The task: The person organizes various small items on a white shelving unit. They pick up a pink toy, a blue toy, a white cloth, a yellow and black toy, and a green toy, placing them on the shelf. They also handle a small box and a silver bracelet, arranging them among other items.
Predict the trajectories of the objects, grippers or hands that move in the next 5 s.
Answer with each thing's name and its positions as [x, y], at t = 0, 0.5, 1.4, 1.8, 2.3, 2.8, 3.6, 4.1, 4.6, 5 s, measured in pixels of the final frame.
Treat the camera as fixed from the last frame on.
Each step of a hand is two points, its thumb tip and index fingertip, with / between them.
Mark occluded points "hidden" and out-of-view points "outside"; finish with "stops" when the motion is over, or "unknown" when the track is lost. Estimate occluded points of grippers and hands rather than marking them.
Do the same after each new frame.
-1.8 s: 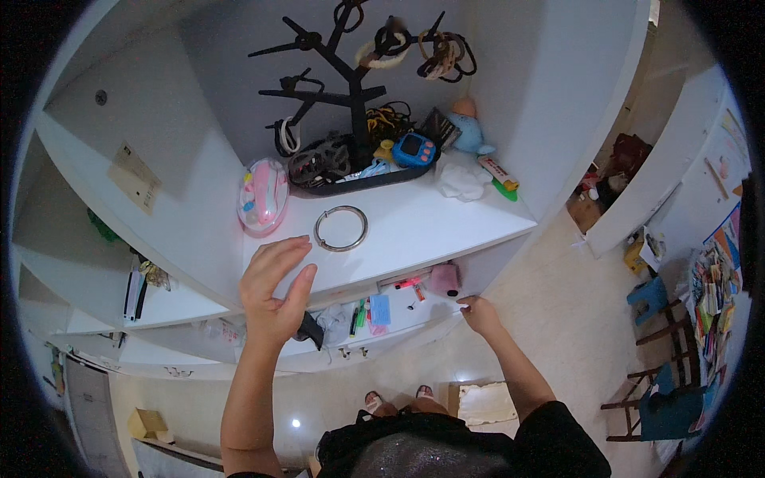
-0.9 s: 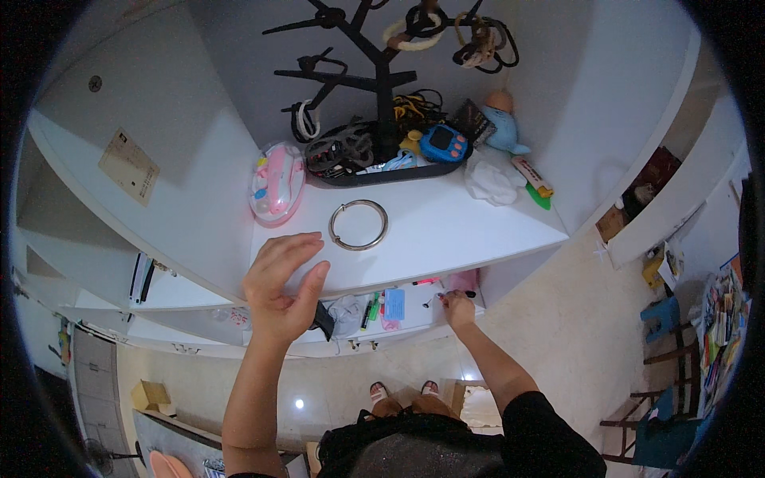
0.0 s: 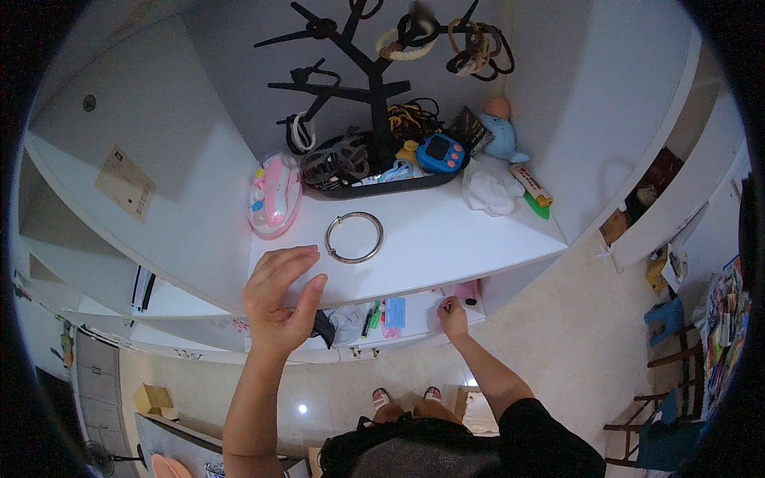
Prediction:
small pink hair clip: hidden hidden [500, 159] [423, 157] [406, 160] [402, 165] [394, 177] [394, 177] [394, 177] hidden
left hand: [319, 278]/[315, 260] [320, 279]/[316, 261] [334, 283]/[325, 264] [333, 283]/[323, 266] [334, 282]/[324, 265] [335, 282]/[324, 264] [330, 281]/[321, 266] [323, 289]/[322, 278] [269, 382]/[267, 376] [276, 390]/[276, 384]
right hand: [442, 306]/[443, 306] [442, 296]/[448, 297] [498, 156]/[502, 153] [423, 166]/[433, 161] [418, 167]/[392, 138] [410, 175]/[381, 133] [442, 297]/[417, 296] [406, 347]/[396, 332] [415, 341]/[405, 326] [410, 337]/[406, 328]

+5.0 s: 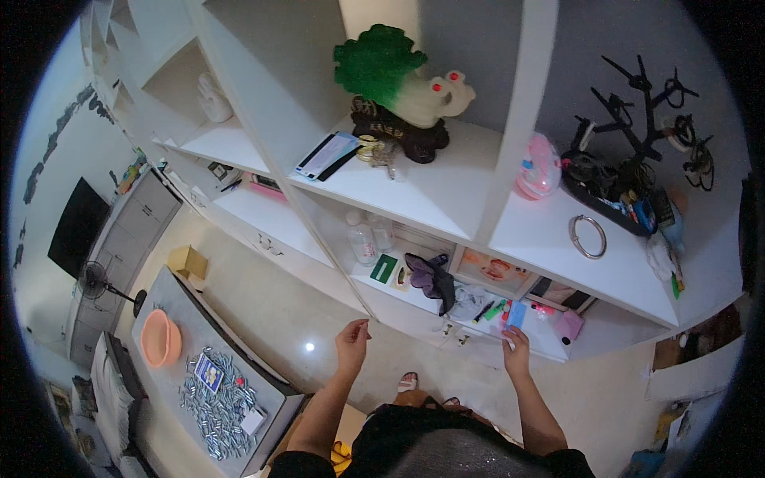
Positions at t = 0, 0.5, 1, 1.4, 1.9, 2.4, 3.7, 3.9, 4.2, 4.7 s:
stack of plastic cards: [327, 155] [327, 155] [327, 155] [348, 147] [352, 126] [420, 259] [504, 327] [507, 327] [515, 329] [516, 328]
lilac cartoon card: hidden hidden hidden hidden hidden hidden [526, 330] [554, 329] [566, 334] [548, 353]
blue bank card: hidden hidden hidden hidden hidden hidden [497, 328] [505, 329] [518, 333] [531, 343]
left hand: [365, 326]/[368, 321] [364, 314]/[360, 296] [323, 247]/[315, 224] [346, 161]/[334, 149] [329, 155]/[335, 123] [414, 274]/[419, 237] [510, 329]/[516, 297] [502, 322]/[515, 299] [513, 327]/[523, 297] [526, 335]/[530, 309]
right hand: [503, 343]/[504, 334] [489, 317]/[491, 313] [444, 293]/[423, 280] [467, 282]/[447, 267] [478, 292]/[460, 276] [455, 283]/[460, 272] [527, 335]/[536, 327] [560, 331]/[563, 325] [572, 336]/[575, 327] [533, 347]/[542, 340]

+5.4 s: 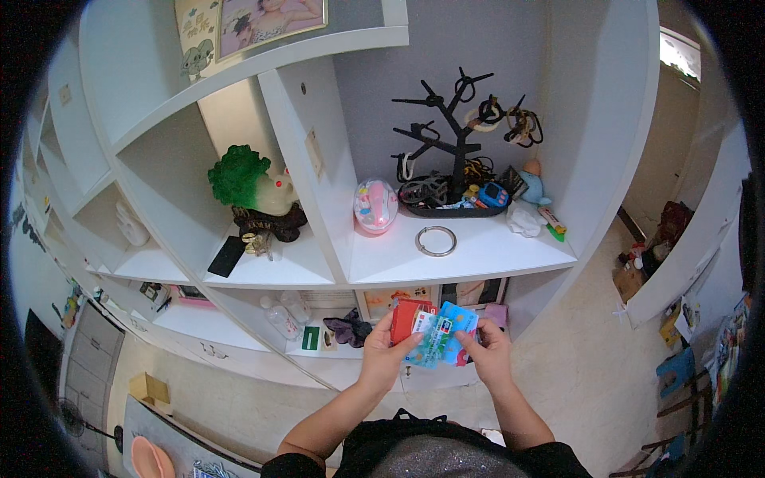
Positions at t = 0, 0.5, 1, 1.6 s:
lilac cartoon card: [466, 347] [488, 338] hidden hidden
blue bank card: [461, 329] [490, 311] [463, 328] [489, 315]
teal patterned bank card: [438, 336] [472, 317] [454, 331] [476, 332]
red card with gold stripes: [408, 321] [409, 322] [432, 337] [459, 319]
left hand: [421, 335]/[412, 308] [397, 317]/[405, 302] [418, 323]/[418, 309] [384, 303]/[404, 296]
right hand: [457, 335]/[460, 330] [487, 313]/[489, 311] [452, 334]/[456, 329] [484, 317]/[487, 313]

